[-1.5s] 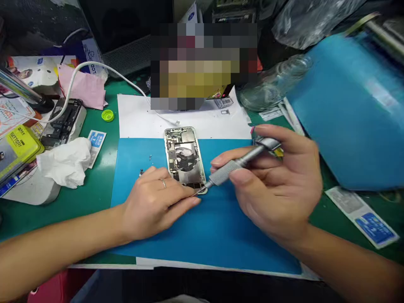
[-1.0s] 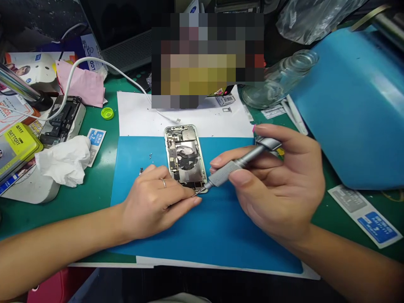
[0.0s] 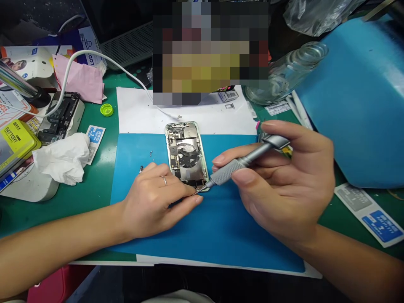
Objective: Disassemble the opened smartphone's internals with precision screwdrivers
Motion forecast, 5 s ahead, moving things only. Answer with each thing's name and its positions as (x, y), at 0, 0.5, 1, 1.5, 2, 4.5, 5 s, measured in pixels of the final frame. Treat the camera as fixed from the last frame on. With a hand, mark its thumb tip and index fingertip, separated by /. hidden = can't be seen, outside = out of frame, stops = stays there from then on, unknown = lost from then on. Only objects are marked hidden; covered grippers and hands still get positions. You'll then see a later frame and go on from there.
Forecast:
silver precision screwdriver: (240, 163) (241, 164) (263, 170) (237, 175) (228, 177) hidden hidden
left hand: (203, 199)/(195, 198) (205, 202)/(195, 192) (197, 201)/(195, 183) (196, 200)/(191, 186) stops

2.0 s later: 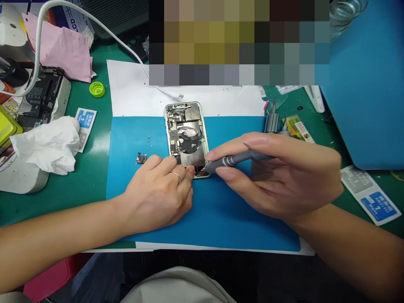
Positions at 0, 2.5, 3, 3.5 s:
silver precision screwdriver: (237, 159) hidden hidden (217, 177)

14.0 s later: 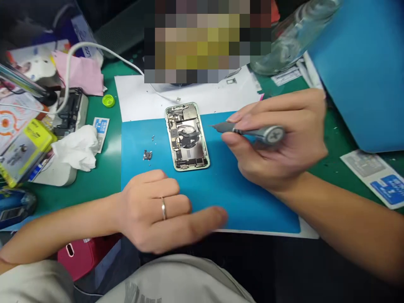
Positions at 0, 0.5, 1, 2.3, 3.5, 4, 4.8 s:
silver precision screwdriver: (243, 130) (238, 121) (224, 117) hidden (209, 114) stops
small metal bracket: (148, 155) (148, 155) (148, 155) (165, 152) (175, 156) stops
right hand: (216, 134)/(230, 128) (226, 133)/(225, 128) (222, 127)/(217, 121) (196, 157)/(189, 136) (182, 158)/(174, 156) (180, 158)/(175, 156) (184, 156)/(175, 156)

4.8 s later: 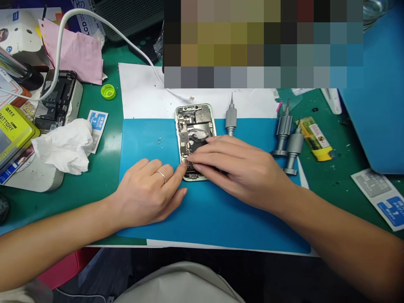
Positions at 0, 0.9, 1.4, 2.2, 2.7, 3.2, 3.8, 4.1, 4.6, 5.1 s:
left hand: (187, 188)/(185, 167) (189, 189)/(188, 166) (189, 190)/(188, 167) (190, 188)/(188, 166) (189, 187)/(189, 164) (191, 251)/(161, 244) (182, 202)/(186, 187) (182, 198)/(183, 172) stops
right hand: (197, 165)/(186, 163) (202, 160)/(187, 161) (203, 160)/(188, 161) (205, 156)/(194, 159) (199, 164)/(194, 165) (283, 171)/(252, 171) (343, 127)/(303, 126) (293, 165)/(270, 151) (294, 172)/(274, 160) (296, 163)/(278, 151)

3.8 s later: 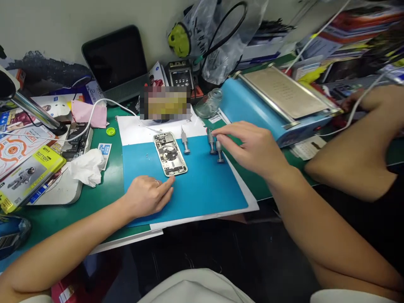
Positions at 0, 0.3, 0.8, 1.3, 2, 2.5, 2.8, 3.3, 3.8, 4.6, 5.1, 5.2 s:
dark gray precision screwdriver: (211, 141) (211, 141) (211, 141) (211, 141) (206, 141) (218, 163) (218, 164) (216, 163) (222, 154) (165, 169) (180, 146) (192, 145)
gray precision screwdriver: (219, 150) (219, 150) (219, 150) (219, 150) (211, 139) (222, 144) stops
left hand: (170, 189)/(172, 182) (171, 190)/(169, 175) (171, 190)/(168, 175) (171, 191)/(168, 175) (171, 193)/(168, 176) (170, 190)/(167, 174) (168, 189)/(168, 175) (170, 190)/(168, 174) (176, 197)/(172, 187) (182, 215)/(171, 219) (156, 165)/(154, 167) (159, 167)/(158, 160)
right hand: (218, 136)/(209, 137) (223, 158)/(213, 154) (223, 161)/(215, 158) (223, 157)/(216, 153) (206, 152)/(205, 151) (219, 169)/(221, 170) (219, 169)/(219, 171) (215, 167)/(216, 157) (225, 158)/(221, 146) (157, 176)/(159, 168) (175, 152)/(183, 138) (181, 151)/(191, 136)

